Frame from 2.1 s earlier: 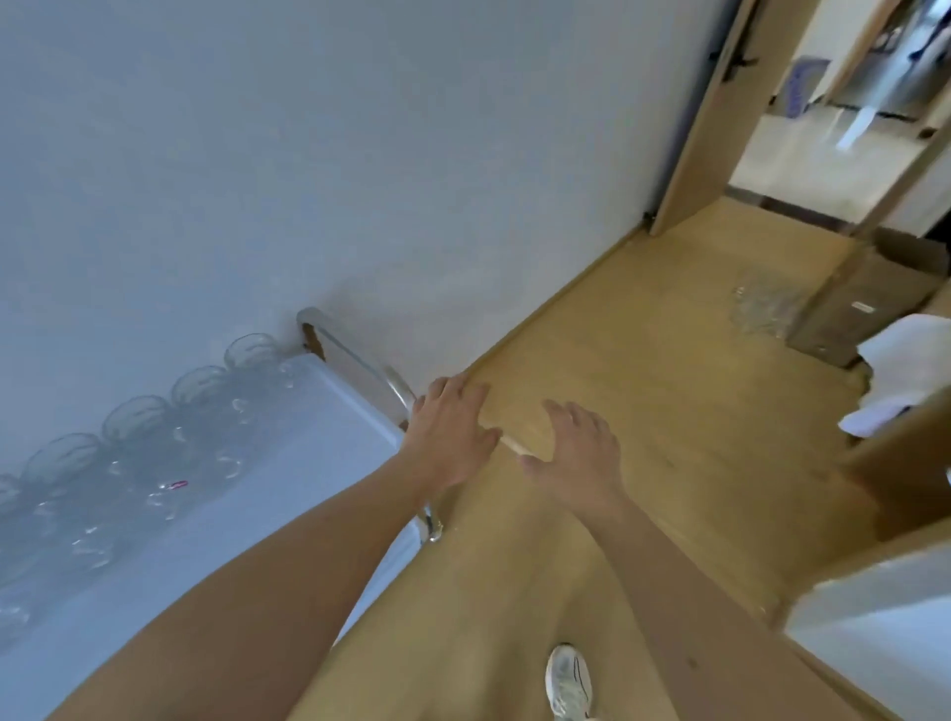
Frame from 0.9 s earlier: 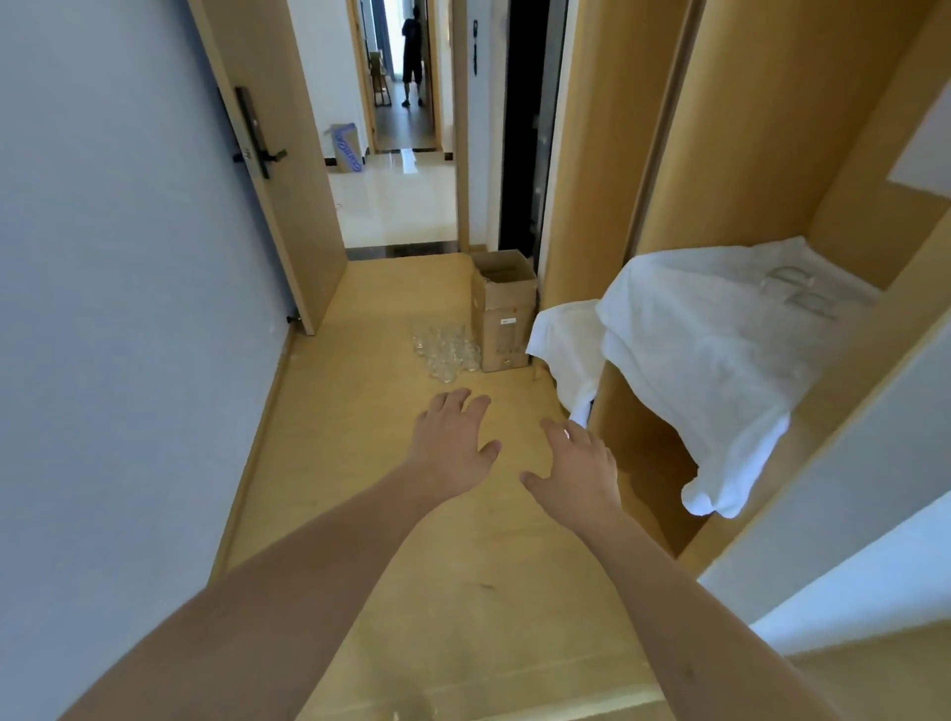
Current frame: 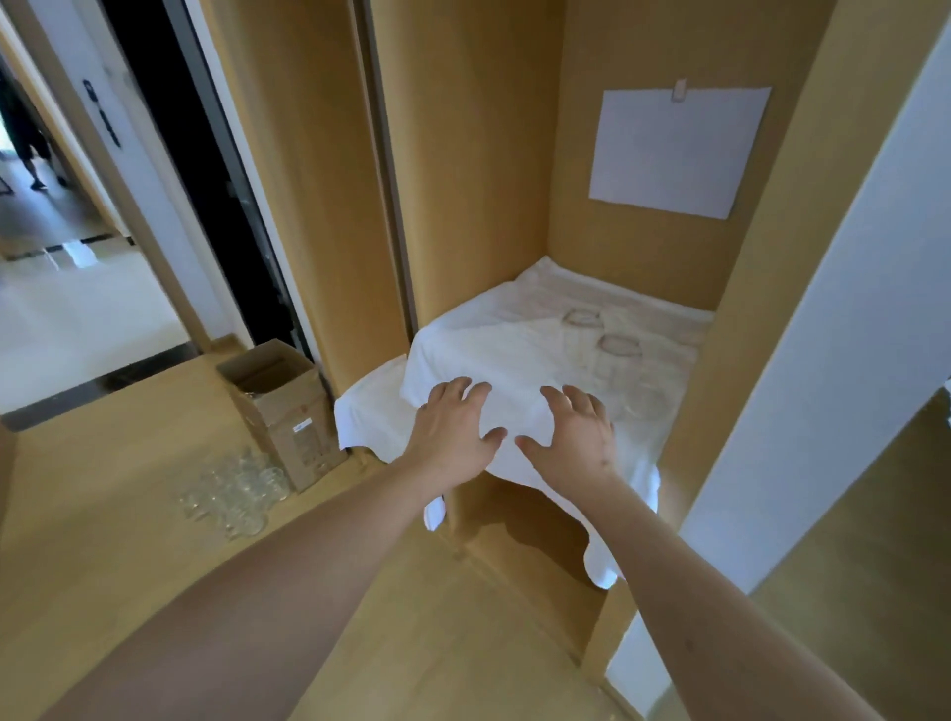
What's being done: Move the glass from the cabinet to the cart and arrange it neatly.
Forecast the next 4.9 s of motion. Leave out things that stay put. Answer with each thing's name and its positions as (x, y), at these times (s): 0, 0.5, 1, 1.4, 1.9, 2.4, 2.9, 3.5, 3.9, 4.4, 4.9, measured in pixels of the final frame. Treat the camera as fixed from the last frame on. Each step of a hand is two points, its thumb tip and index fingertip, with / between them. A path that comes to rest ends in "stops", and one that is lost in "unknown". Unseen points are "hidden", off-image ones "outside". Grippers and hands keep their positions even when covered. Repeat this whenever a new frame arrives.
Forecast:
clear glass tumbler: (581, 337) (581, 337) (581, 337) (589, 338) (559, 329) (537, 440) (696, 720) hidden hidden hidden hidden
clear glass tumbler: (615, 366) (615, 366) (615, 366) (609, 372) (606, 385) (586, 539) outside hidden hidden hidden hidden
left hand: (502, 424)/(484, 380) (567, 347)/(558, 306) (576, 358)/(609, 311) (576, 358)/(602, 329) (565, 353)/(568, 311) (543, 460)/(538, 389) outside/(700, 687) unknown
right hand: (518, 435)/(546, 388) (577, 356)/(611, 319) (584, 378)/(614, 338) (591, 383)/(615, 342) (580, 398)/(613, 359) (545, 541)/(634, 548) outside unknown

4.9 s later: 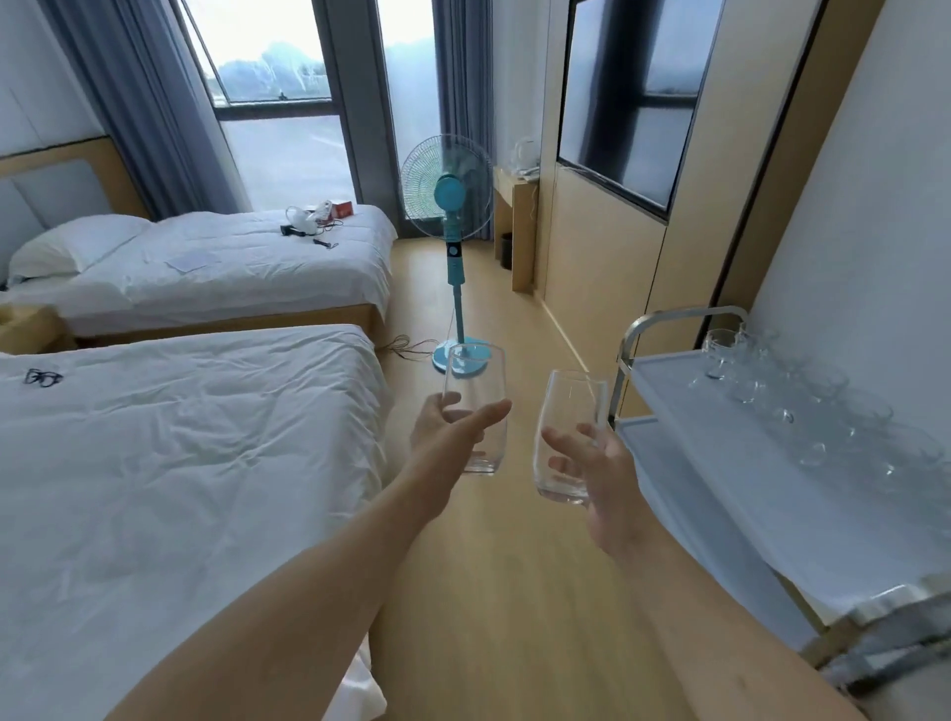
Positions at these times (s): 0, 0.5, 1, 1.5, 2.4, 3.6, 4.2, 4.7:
clear glass tumbler: (474, 409) (494, 351) (572, 354) (598, 364) (617, 420) (691, 439) (713, 432) (715, 434)
clear glass tumbler: (571, 437) (556, 387) (612, 382) (625, 397) (627, 436) (698, 462) stops
left hand: (510, 402)/(466, 393) (514, 349)/(494, 346) (589, 355)/(574, 346) (611, 366)/(600, 359) (620, 427)/(620, 414) (687, 452)/(691, 423) (711, 447)/(705, 423) (703, 452)/(701, 422)
right hand: (545, 430)/(569, 419) (533, 371)/(565, 384) (599, 359)/(628, 390) (612, 382)/(637, 406) (617, 427)/(640, 443) (684, 453)/(715, 462) stops

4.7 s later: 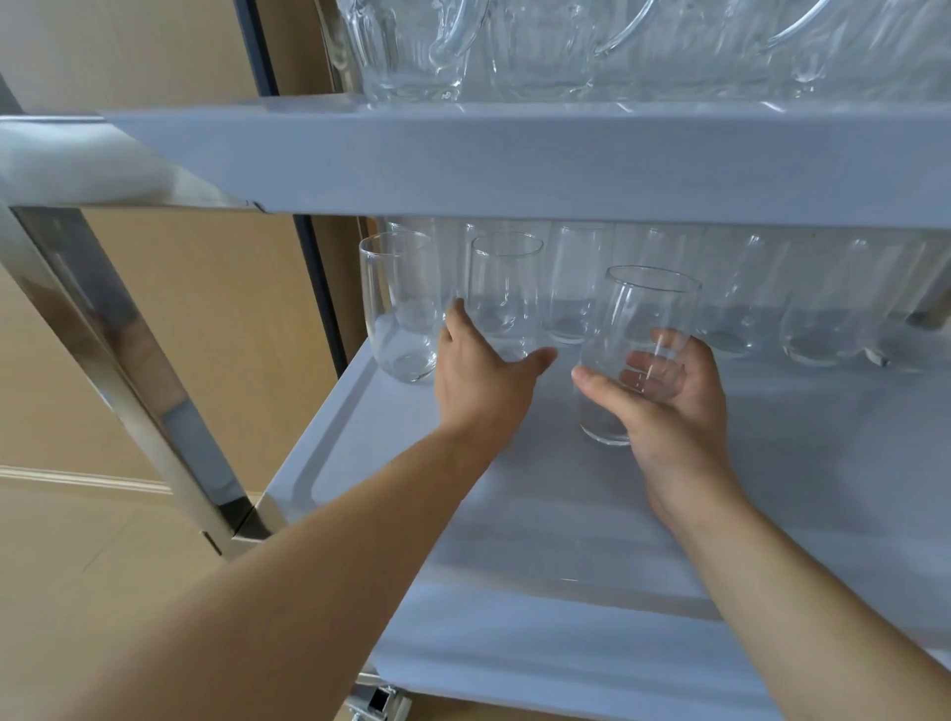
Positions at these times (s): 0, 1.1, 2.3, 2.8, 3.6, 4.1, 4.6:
clear glass tumbler: (635, 357) (597, 310) hidden hidden hidden hidden hidden
left hand: (549, 345)/(461, 298) (495, 416)/(488, 396) unknown
right hand: (580, 369)/(641, 326) (551, 331)/(611, 293) unknown

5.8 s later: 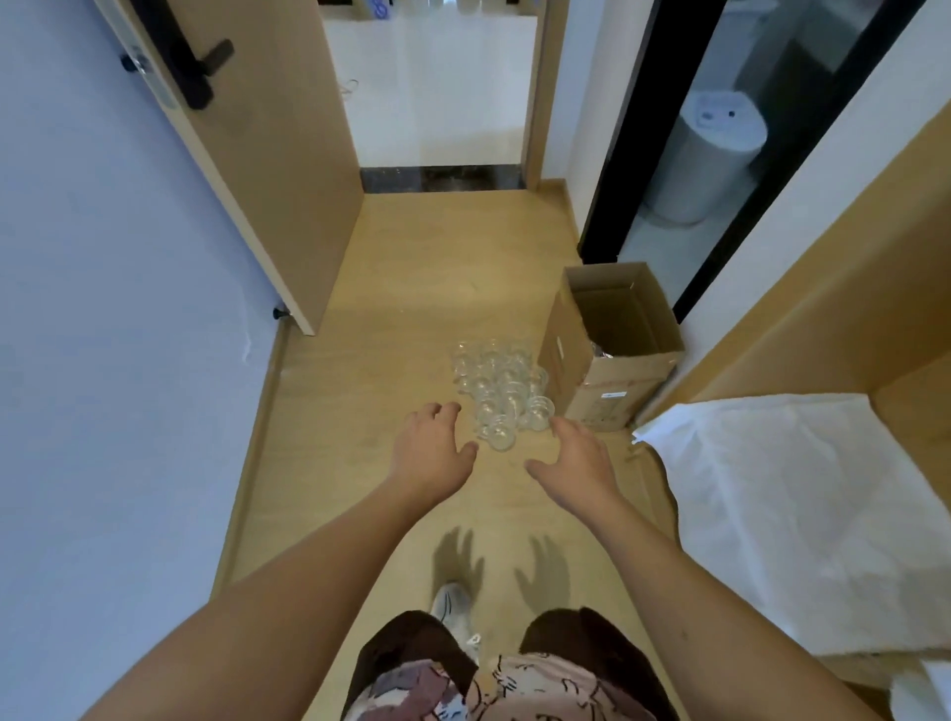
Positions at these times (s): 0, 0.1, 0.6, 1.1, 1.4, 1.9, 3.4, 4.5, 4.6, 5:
patterned glass mug with handle: (487, 416) (487, 416) (487, 416) (487, 416) (487, 416) (487, 416) (489, 415) (464, 292) (457, 260) (413, 128)
patterned glass mug with handle: (502, 434) (502, 434) (502, 434) (502, 434) (502, 434) (502, 434) (502, 433) (492, 322) (490, 294) (463, 162)
left hand: (472, 439)/(451, 406) (467, 411)/(448, 381) (488, 321)/(471, 306) (492, 350)/(484, 338) (482, 381)/(474, 368) (481, 410)/(474, 393) (503, 415)/(482, 396) (473, 289)/(454, 268) (466, 256)/(447, 235) (425, 128)/(397, 103)
right hand: (525, 461)/(549, 420) (519, 430)/(545, 393) (523, 345)/(540, 331) (511, 369)/(521, 361) (497, 403)/(508, 397) (489, 433)/(508, 417) (484, 436)/(509, 421) (477, 327)/(505, 304) (472, 299)/(500, 275) (449, 178)/(464, 146)

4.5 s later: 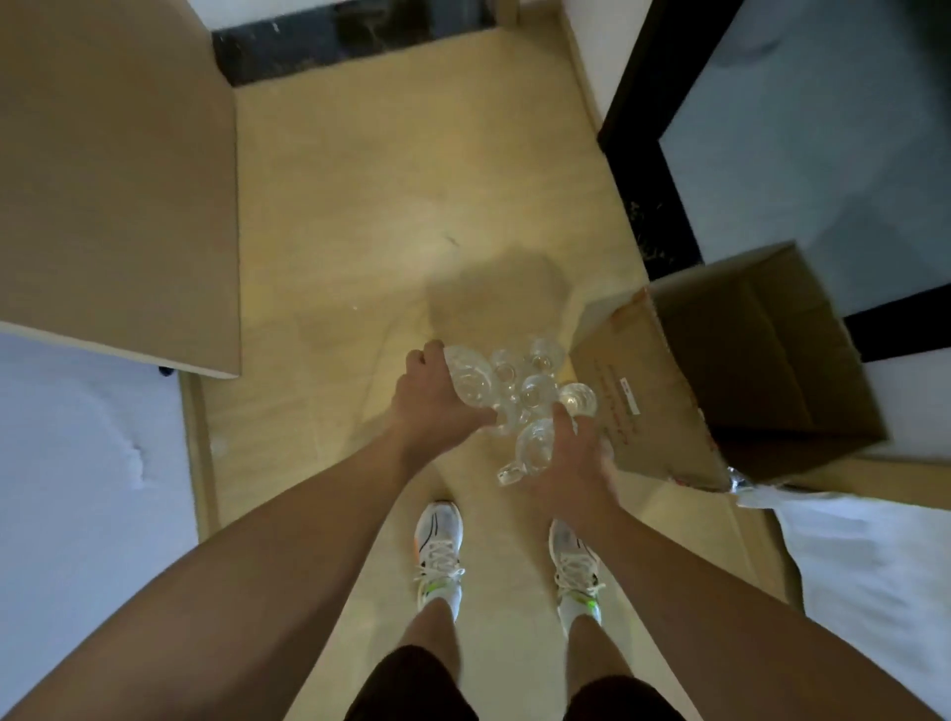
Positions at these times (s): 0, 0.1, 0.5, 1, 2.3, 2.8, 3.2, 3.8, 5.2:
patterned glass mug with handle: (468, 379) (446, 350) (164, 89) hidden hidden hidden hidden hidden hidden
patterned glass mug with handle: (538, 446) (534, 427) (433, 223) hidden hidden hidden hidden hidden hidden
left hand: (496, 412)/(441, 348) (477, 391)/(416, 314) (244, 172)/(79, 9) unknown
right hand: (514, 473)/(554, 400) (504, 461)/(546, 374) (407, 321)/(423, 143) unknown

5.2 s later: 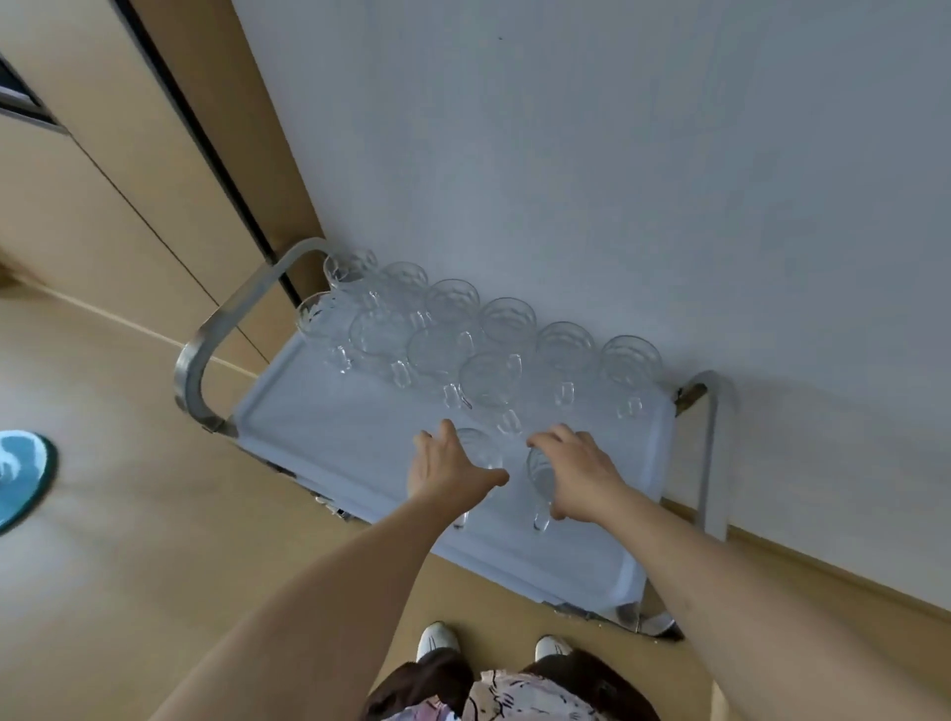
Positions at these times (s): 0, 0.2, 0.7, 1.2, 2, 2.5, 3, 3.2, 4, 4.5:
patterned glass mug with handle: (471, 462) (476, 454) (482, 454) (480, 457) (587, 489) (629, 446) (618, 432) (616, 431) hidden hidden
patterned glass mug with handle: (551, 474) (552, 468) (561, 434) (546, 415) (549, 407) (549, 407) (549, 407) (549, 407) hidden hidden
left hand: (505, 476)/(456, 444) (508, 469)/(458, 433) (509, 470)/(466, 425) (508, 493)/(455, 418) (597, 531)/(572, 456) (643, 482)/(625, 420) (648, 455)/(607, 403) (655, 456)/(603, 403) (900, 495)/(928, 421) outside
right hand: (554, 513)/(531, 438) (523, 518)/(538, 424) (543, 466)/(571, 405) (535, 449)/(546, 380) (630, 405)/(655, 385) (681, 417)/(699, 399) (688, 417)/(697, 394) (687, 413)/(697, 391) (935, 608)/outside outside

